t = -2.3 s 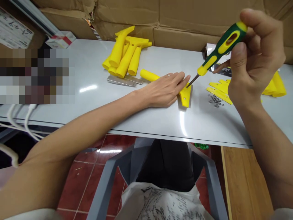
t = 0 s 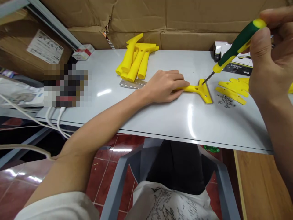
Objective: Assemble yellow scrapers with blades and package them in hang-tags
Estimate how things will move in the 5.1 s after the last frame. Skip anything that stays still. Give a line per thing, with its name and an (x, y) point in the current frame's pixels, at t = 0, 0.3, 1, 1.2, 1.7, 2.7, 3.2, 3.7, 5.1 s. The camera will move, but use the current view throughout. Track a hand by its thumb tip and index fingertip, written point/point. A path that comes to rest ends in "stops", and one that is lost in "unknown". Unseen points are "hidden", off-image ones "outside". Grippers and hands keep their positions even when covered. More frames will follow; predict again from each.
green and yellow screwdriver: (231, 54) (230, 53) (231, 55) (233, 53) (233, 54) (233, 60) (232, 58) (230, 58) (244, 51)
left hand: (182, 89)/(188, 88) (182, 89)/(188, 87) (182, 89)/(187, 87) (183, 88)/(187, 86) (183, 87)/(189, 85) (180, 86)/(192, 87) (181, 87)/(187, 87) (184, 87)/(186, 83) (182, 89)/(182, 85)
right hand: (258, 41)/(264, 15) (256, 43)/(266, 16) (244, 57)/(256, 13) (249, 50)/(262, 3) (240, 58)/(252, 15) (236, 65)/(251, 18) (229, 61)/(249, 22) (235, 54)/(251, 17) (253, 44)/(283, 3)

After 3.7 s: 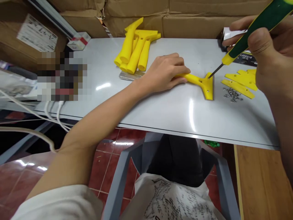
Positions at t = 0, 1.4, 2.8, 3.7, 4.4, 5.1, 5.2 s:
green and yellow screwdriver: (243, 43) hidden hidden hidden hidden (221, 82) (220, 82)
yellow scraper with blade: (189, 77) (187, 79) (186, 77) (187, 77) (189, 79) (184, 42) (186, 42)
left hand: (187, 80)/(189, 75) (185, 81)/(184, 78) (183, 77)/(187, 74) (184, 78)/(186, 75) (185, 79)/(188, 77) (177, 51)/(174, 43) (178, 52)/(176, 44)
right hand: (250, 37)/outside (275, 22)/outside (244, 51)/outside (264, 35)/outside (245, 40)/outside (208, 70)/(215, 65) (208, 70)/(213, 65)

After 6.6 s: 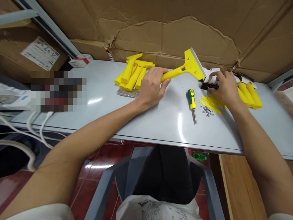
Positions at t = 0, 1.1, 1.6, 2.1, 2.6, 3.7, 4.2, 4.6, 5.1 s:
yellow scraper with blade: (174, 73) (159, 64) (158, 67) (158, 66) (166, 67) (179, 64) (185, 60) (187, 57) (189, 58)
black and white cardboard hang-tag: (212, 82) (194, 77) (191, 81) (189, 85) (178, 96) (185, 92) (186, 87) (187, 86) (191, 83)
left hand: (171, 81)/(169, 75) (165, 64)/(167, 71) (167, 66)/(166, 72) (172, 72)/(167, 73) (182, 83)/(172, 83) (182, 90)/(182, 80) (183, 86)/(172, 89) (181, 85)/(178, 87) (184, 90)/(178, 95)
right hand: (210, 88)/(210, 76) (194, 94)/(198, 66) (201, 79)/(189, 84) (183, 99)/(183, 88) (175, 107)/(177, 96) (183, 102)/(186, 88) (183, 104)/(188, 80) (183, 101)/(190, 82) (186, 102)/(191, 84)

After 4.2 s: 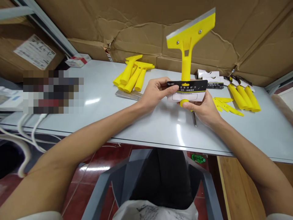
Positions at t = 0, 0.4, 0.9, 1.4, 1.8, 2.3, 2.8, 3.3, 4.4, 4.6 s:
yellow scraper with blade: (186, 63) (188, 61) (192, 61) (177, 67) (174, 63) (163, 69) (164, 68) (169, 61) (166, 83) (183, 101)
black and white cardboard hang-tag: (187, 91) (189, 90) (193, 86) (189, 92) (186, 87) (188, 86) (180, 85) (178, 76) (156, 56) (175, 76)
left hand: (184, 89)/(173, 92) (182, 89)/(178, 90) (185, 94)/(179, 98) (187, 102)/(182, 95) (186, 94)/(182, 90) (188, 101)/(183, 90) (186, 95)/(180, 86) (182, 85)/(178, 82) (157, 58)/(153, 56) (173, 79)/(165, 78)
right hand: (183, 107)/(189, 83) (184, 104)/(191, 86) (186, 105)/(192, 87) (181, 109)/(183, 93) (182, 106)/(181, 93) (182, 103)/(186, 91) (180, 103)/(180, 93) (187, 99)/(181, 92) (177, 112)/(173, 102) (185, 102)/(179, 88)

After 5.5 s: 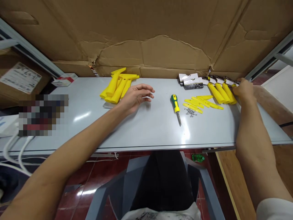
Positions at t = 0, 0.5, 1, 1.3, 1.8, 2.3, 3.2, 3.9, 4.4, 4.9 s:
yellow scraper with blade: (238, 92) (234, 93) (232, 92) (228, 91) stops
black and white cardboard hang-tag: (233, 82) (227, 81) (225, 82) (220, 80) stops
yellow scraper handle: (114, 82) (114, 82) (114, 82) (113, 76) (113, 67) (155, 86) (150, 120) stops
metal scraper blade: hidden hidden hidden hidden hidden hidden hidden hidden (132, 99) (163, 93)
left hand: (152, 92)/(151, 90) (150, 91)/(149, 90) (146, 88)/(146, 88) (124, 75)/(115, 73) (122, 70)/(113, 66) (150, 90)/(157, 84) (149, 105)/(150, 104) (131, 104)/(136, 105) (139, 90)/(134, 88) (155, 91)/(150, 89)
right hand: (233, 87)/(234, 82) (231, 88)/(232, 83) (231, 87)/(232, 81) (228, 81)/(235, 71) (195, 86)/(190, 81) (175, 89)/(173, 86) (181, 97)/(179, 99) (161, 119)/(152, 110) (158, 136)/(144, 122) (166, 97)/(166, 90)

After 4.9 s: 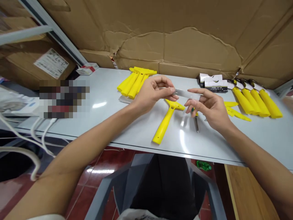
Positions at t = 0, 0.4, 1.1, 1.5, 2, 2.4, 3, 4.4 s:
yellow scraper handle: (165, 121) (165, 121) (165, 121) (164, 122) (162, 135) (174, 126) (163, 116) (173, 105)
metal scraper blade: (185, 94) (190, 100) (185, 97) (188, 88) (190, 87) (191, 87) (184, 94) (179, 101)
left hand: (178, 91)/(170, 87) (184, 104)/(179, 104) (170, 93)/(174, 93) (171, 102)/(168, 92) (170, 122)/(170, 111) (177, 111)/(175, 100) (183, 99)/(180, 96) (184, 105)/(177, 99)
right hand: (189, 99)/(188, 90) (189, 99)/(191, 101) (201, 94)/(190, 98) (190, 100)/(193, 90) (191, 99)/(196, 95) (192, 99)/(195, 94) (186, 103)/(187, 98) (177, 114)/(183, 116)

